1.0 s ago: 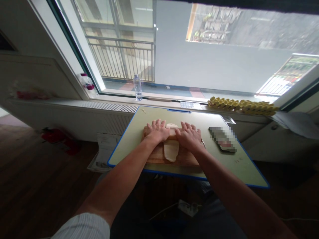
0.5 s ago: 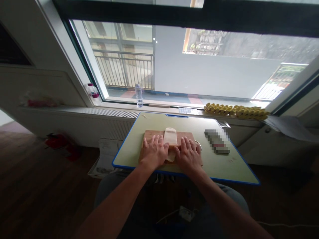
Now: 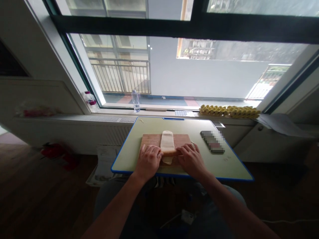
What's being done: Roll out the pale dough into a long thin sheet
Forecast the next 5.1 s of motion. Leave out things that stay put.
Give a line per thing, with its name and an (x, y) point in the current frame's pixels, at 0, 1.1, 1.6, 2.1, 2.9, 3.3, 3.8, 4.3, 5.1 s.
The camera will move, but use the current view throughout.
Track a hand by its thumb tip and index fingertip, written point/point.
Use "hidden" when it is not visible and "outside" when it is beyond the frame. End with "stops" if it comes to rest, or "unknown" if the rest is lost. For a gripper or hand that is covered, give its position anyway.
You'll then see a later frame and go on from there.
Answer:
wooden rolling pin: (169, 153) (173, 139) (180, 134) (181, 133) (170, 139) (168, 145) (168, 145) (168, 142) (168, 139)
pale dough strip: (167, 145) (168, 142) (167, 131) (168, 148) (167, 159) stops
left hand: (161, 153)/(162, 152) (166, 143)/(166, 147) (164, 118)/(165, 121) (169, 151)/(168, 154) (160, 137)/(160, 136) (158, 138)/(158, 136) (159, 136)/(159, 135) (159, 133)/(159, 134) (159, 129)/(158, 132)
right hand: (177, 155)/(176, 151) (183, 147)/(184, 145) (187, 144)/(188, 142) (188, 144)/(189, 142) (180, 147)/(181, 145) (176, 143)/(178, 145) (178, 139)/(179, 138) (177, 135)/(178, 135) (177, 131)/(179, 135)

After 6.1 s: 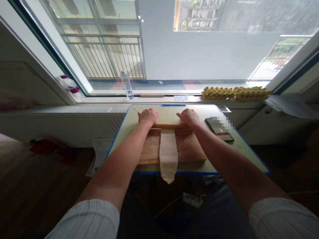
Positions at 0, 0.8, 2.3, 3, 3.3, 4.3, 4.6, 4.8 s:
wooden rolling pin: (168, 126) (168, 127) (169, 132) (168, 133) (169, 132) stops
left hand: (157, 112)/(154, 116) (158, 113)/(155, 117) (158, 123)/(156, 124) (158, 123)/(155, 126) (158, 123)/(156, 124) stops

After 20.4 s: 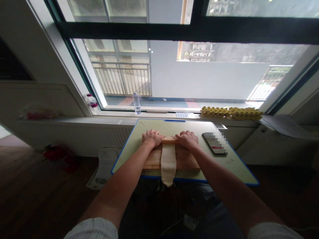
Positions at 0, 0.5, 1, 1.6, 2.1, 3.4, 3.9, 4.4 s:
left hand: (162, 135)/(159, 137) (162, 134)/(158, 132) (161, 131)/(158, 130) (161, 129)/(157, 127) (161, 130)/(158, 129) (161, 133)/(158, 134) stops
right hand: (177, 135)/(180, 135) (176, 134)/(180, 133) (176, 131)/(180, 129) (176, 129)/(180, 128) (176, 130)/(180, 130) (177, 133)/(180, 134) stops

